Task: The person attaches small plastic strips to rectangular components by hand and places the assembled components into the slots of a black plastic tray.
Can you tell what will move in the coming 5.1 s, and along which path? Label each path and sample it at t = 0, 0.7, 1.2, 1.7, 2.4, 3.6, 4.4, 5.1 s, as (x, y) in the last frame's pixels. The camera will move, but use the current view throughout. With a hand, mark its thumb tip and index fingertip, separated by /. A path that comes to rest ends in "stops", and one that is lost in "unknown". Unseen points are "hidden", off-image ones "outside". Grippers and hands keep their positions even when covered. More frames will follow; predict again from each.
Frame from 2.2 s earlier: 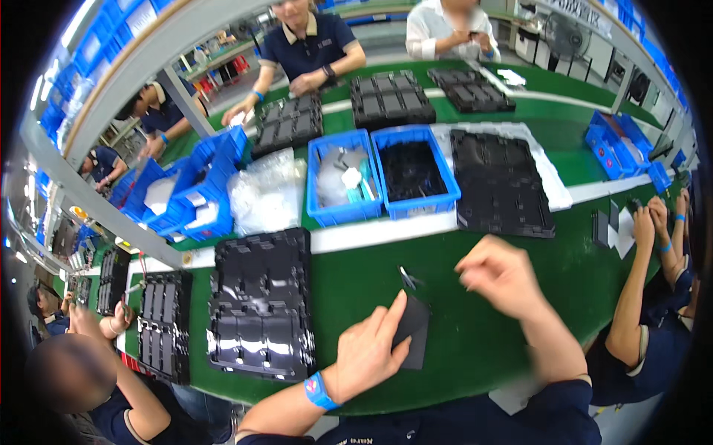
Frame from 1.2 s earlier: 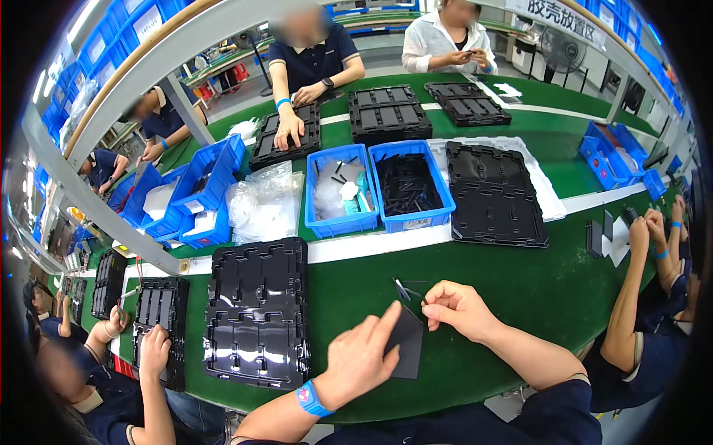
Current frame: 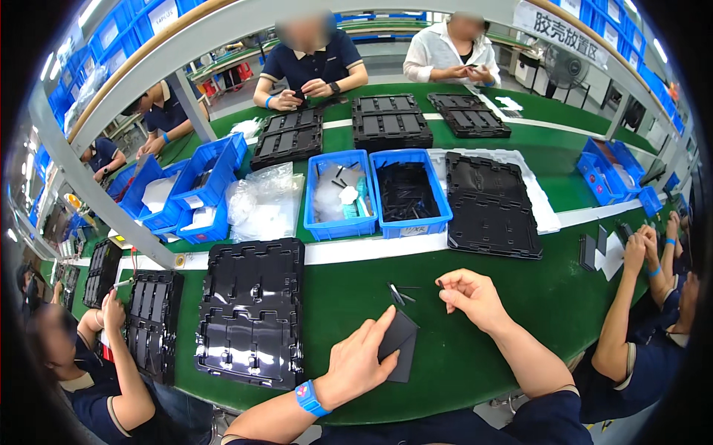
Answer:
dark rectangular component: (397, 333) (398, 334) (399, 337) (399, 334) (397, 331) (397, 331) (384, 324) (376, 320)
small black plastic strip: (439, 284) (424, 304) (414, 315) (410, 317) (408, 312) (406, 310) hidden hidden
small black plastic strip: hidden hidden hidden hidden (407, 286) (407, 286) (412, 269) (415, 275)
left hand: (393, 354)/(388, 305) (393, 356)/(391, 308) (392, 357)/(398, 311) (393, 352)/(398, 308) (388, 350)/(392, 307) (393, 352)/(393, 306) (391, 344)/(366, 288) (370, 334)/(357, 289)
right hand: (441, 293)/(438, 284) (426, 309)/(423, 305) (419, 319)/(413, 315) (414, 322)/(410, 319) (410, 317)/(406, 312) (410, 314)/(400, 315) (420, 277)/(419, 276) (428, 273)/(414, 273)

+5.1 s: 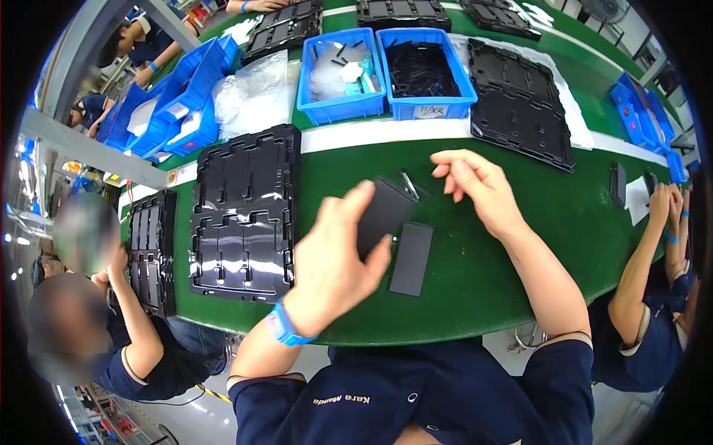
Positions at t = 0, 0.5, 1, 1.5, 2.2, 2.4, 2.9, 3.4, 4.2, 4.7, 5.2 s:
dark rectangular component: (382, 217) (211, 181) (213, 176) (210, 185) stops
dark rectangular component: (411, 258) (411, 258) (411, 258) (416, 261) (420, 248) (413, 236) (407, 226) (409, 230) (235, 181) (232, 172) (232, 174)
small black plastic strip: (432, 166) (449, 153) (448, 154) (447, 174) (432, 186) (428, 191) (422, 200) (420, 207) hidden hidden hidden
left hand: (376, 236)/(359, 177) (220, 189)/(199, 178) (224, 187)/(207, 180) (422, 288)/(413, 226) (401, 260)/(405, 206) (403, 261)/(403, 205) (394, 249)/(398, 191) (397, 254)/(408, 196) (263, 196)/(219, 151) (242, 180)/(225, 168) (257, 190)/(237, 178)
right hand: (449, 164)/(431, 163) (449, 167)/(437, 164) (450, 167)/(435, 164) (447, 179)/(442, 150) (433, 194)/(429, 190) (432, 199)/(427, 196) (425, 205)/(419, 201) (421, 214)/(418, 210) (429, 195)/(429, 181) (446, 179)/(446, 176) (435, 185)/(419, 172)

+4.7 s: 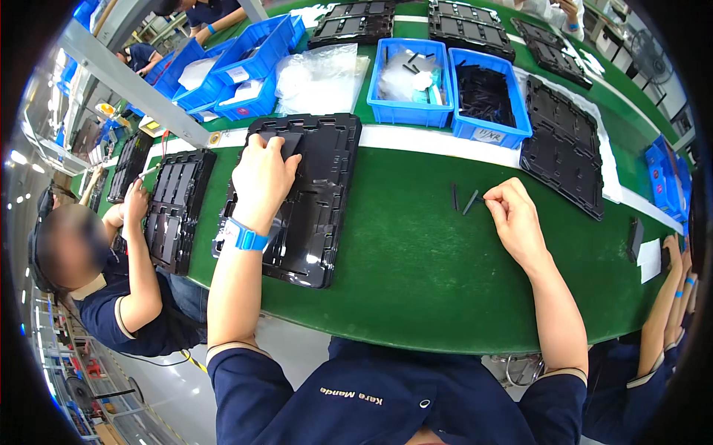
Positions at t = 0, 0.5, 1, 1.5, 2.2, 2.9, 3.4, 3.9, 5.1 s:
dark rectangular component: hidden hidden hidden hidden (556, 267) (455, 269) (445, 224) (443, 229) (349, 152)
small black plastic strip: hidden hidden hidden hidden hidden (459, 191) (466, 189) (448, 208) hidden
left hand: (295, 158)/(279, 141) (310, 171)/(290, 154) (451, 291)/(470, 251) (433, 299)/(454, 264) (452, 307)/(464, 279) (449, 302)/(454, 236) (427, 252)/(418, 193) (424, 254)/(433, 197) (341, 179)/(328, 133)
right hand: (489, 203)/(489, 199) (480, 206)/(468, 190) (517, 190)/(519, 186) (632, 227)/(634, 227) (561, 285)/(561, 282) (461, 204)/(455, 196) (469, 197)/(458, 192) (450, 216)/(445, 209) (455, 201)/(464, 193)

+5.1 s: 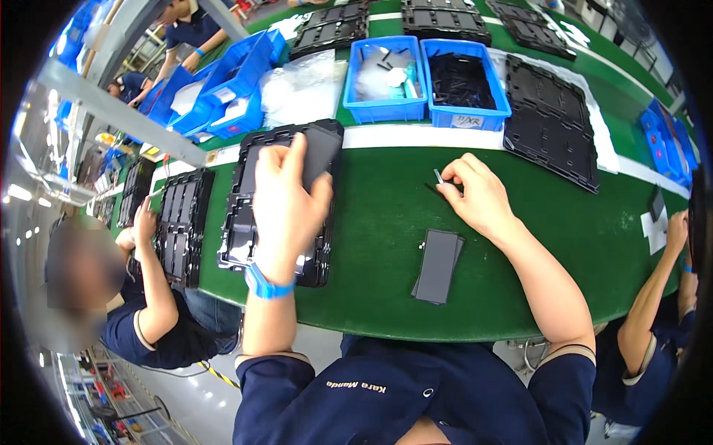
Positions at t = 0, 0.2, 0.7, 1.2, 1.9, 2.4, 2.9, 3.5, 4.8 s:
dark rectangular component: (320, 156) (291, 157) (301, 164) stops
dark rectangular component: (437, 266) (437, 266) (437, 266) (437, 266) (437, 266) (441, 262) (412, 215) (416, 215) (418, 216)
small black plastic strip: hidden hidden hidden hidden hidden (450, 188) (447, 178) (444, 178) (433, 195)
left hand: (323, 181)/(304, 140) (301, 167)/(281, 149) (381, 207)/(365, 175) (322, 133)/(318, 112) (400, 199)/(391, 164) (435, 265)/(445, 211) (416, 240)/(408, 181) (410, 239)/(412, 182) (412, 240)/(414, 182)
right hand: (440, 189)/(448, 179) (441, 188)/(448, 179) (443, 189)/(451, 183) (447, 188)/(452, 183) (448, 188)/(456, 184) (461, 187)/(469, 182) (458, 186)/(463, 182) (449, 186)/(443, 185) (441, 196)/(435, 196)

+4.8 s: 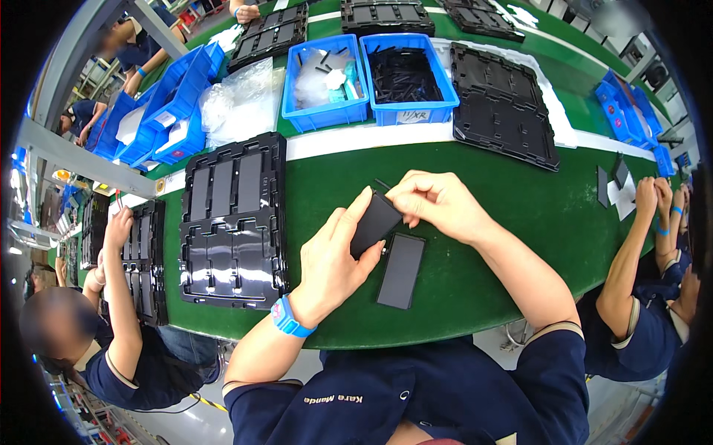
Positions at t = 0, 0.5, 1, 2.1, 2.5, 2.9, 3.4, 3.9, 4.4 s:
dark rectangular component: (374, 224) (336, 228) (194, 262) stops
dark rectangular component: (401, 270) (401, 270) (401, 270) (404, 268) (403, 265) (374, 228) (378, 232) (378, 231) (260, 228)
small black plastic strip: hidden (385, 188) (384, 186) (404, 164) (409, 171) (400, 188) (388, 205) (388, 206) hidden
left hand: (373, 246)/(367, 189) (344, 248)/(310, 192) (200, 267)/(179, 261) (399, 283)/(386, 234) (396, 269)/(395, 216) (376, 246)/(362, 198) (377, 253)/(373, 204) (378, 255)/(373, 204) (282, 238)/(238, 200)
right hand: (396, 199)/(390, 199) (401, 188)/(403, 181) (399, 183)/(401, 181) (412, 168)/(408, 162) (412, 177)/(403, 168) (402, 195)/(401, 191) (392, 211)/(390, 208) (390, 213)/(385, 209) (389, 204)/(389, 196)

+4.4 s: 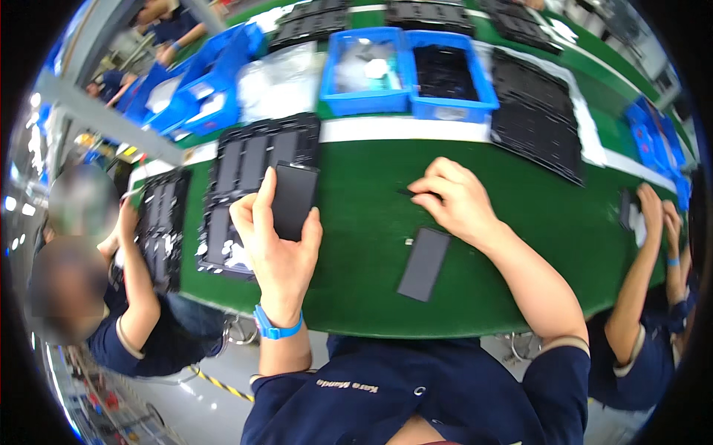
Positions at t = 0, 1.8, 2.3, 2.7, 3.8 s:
dark rectangular component: (294, 200) (250, 230) stops
dark rectangular component: (424, 264) (447, 257) (417, 203) (421, 206) (273, 231)
small black plastic strip: (405, 194) (445, 158) (429, 178) (425, 187) hidden
left hand: (313, 214)/(276, 170) (433, 275)/(449, 225) (411, 234)/(404, 177) (409, 234)/(410, 179) (286, 242)/(267, 229)
right hand: (422, 197)/(424, 189) (448, 166)/(436, 162) (434, 183)/(428, 178) (428, 193)/(425, 188) (439, 174)/(433, 180)

